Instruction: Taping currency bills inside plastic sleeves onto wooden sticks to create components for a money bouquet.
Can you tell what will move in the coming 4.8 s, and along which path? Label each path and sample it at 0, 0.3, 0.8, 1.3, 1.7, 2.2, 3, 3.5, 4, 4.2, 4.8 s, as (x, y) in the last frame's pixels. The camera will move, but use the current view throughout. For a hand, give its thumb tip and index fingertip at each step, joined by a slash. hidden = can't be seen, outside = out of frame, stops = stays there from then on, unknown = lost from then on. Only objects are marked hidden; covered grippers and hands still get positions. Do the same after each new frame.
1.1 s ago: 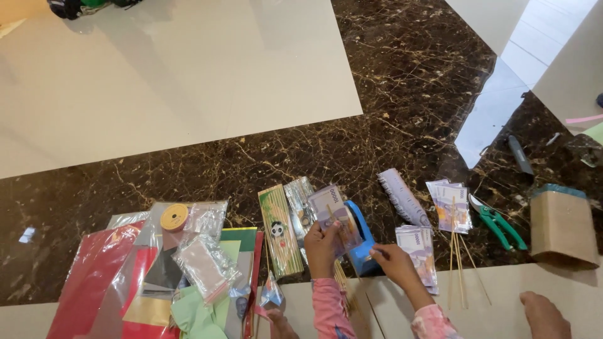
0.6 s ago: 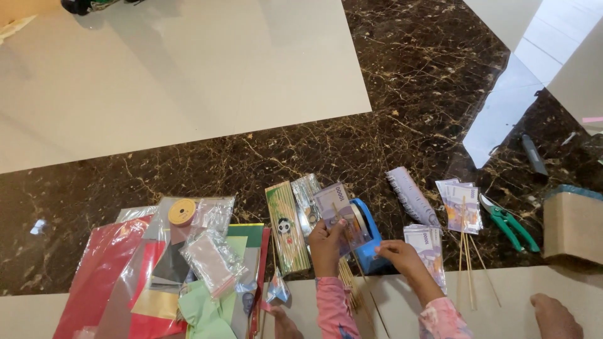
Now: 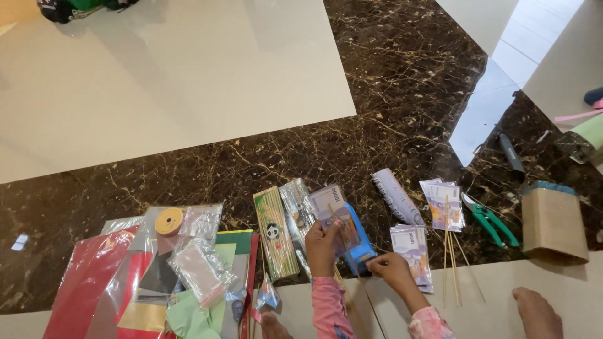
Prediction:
sleeved purple banknote on a wooden stick: (335, 218) (338, 218) (353, 223) (396, 235) (402, 239) (402, 237) (406, 227) (420, 236) (413, 224) (364, 208) (327, 203)
left hand: (337, 223)/(338, 224) (340, 224)/(340, 222) (355, 227)/(350, 228) (395, 244)/(394, 236) (400, 246)/(402, 232) (400, 242)/(403, 231) (405, 236)/(404, 221) (417, 246)/(417, 232) (400, 255)/(401, 244) (366, 240)/(363, 228) (337, 232)/(334, 223)
right hand: (370, 267)/(371, 268) (369, 264)/(373, 266) (401, 233)/(399, 229) (411, 229)/(411, 204) (416, 226)/(422, 213) (410, 224)/(422, 217) (413, 216)/(431, 198) (421, 225)/(437, 193) (438, 209)/(446, 191) (406, 229)/(401, 225) (364, 253)/(365, 253)

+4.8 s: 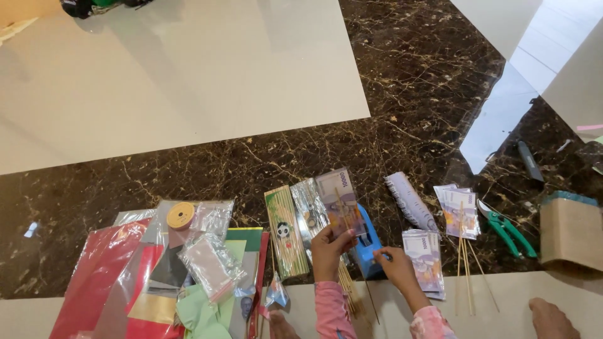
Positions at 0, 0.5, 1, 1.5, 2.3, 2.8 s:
sleeved purple banknote on a wooden stick: (341, 204) (348, 207) (349, 208) (354, 205) (381, 213) (400, 215)
left hand: (351, 233)/(347, 225) (354, 234)/(352, 225) (357, 235)/(352, 226) (360, 234)/(357, 227) (382, 245)/(380, 235) (397, 248)/(396, 236)
right hand: (375, 255)/(376, 256) (377, 255)/(376, 260) (383, 272)/(380, 271) (380, 267)/(383, 267) (415, 237)/(419, 207) (405, 238)/(420, 197)

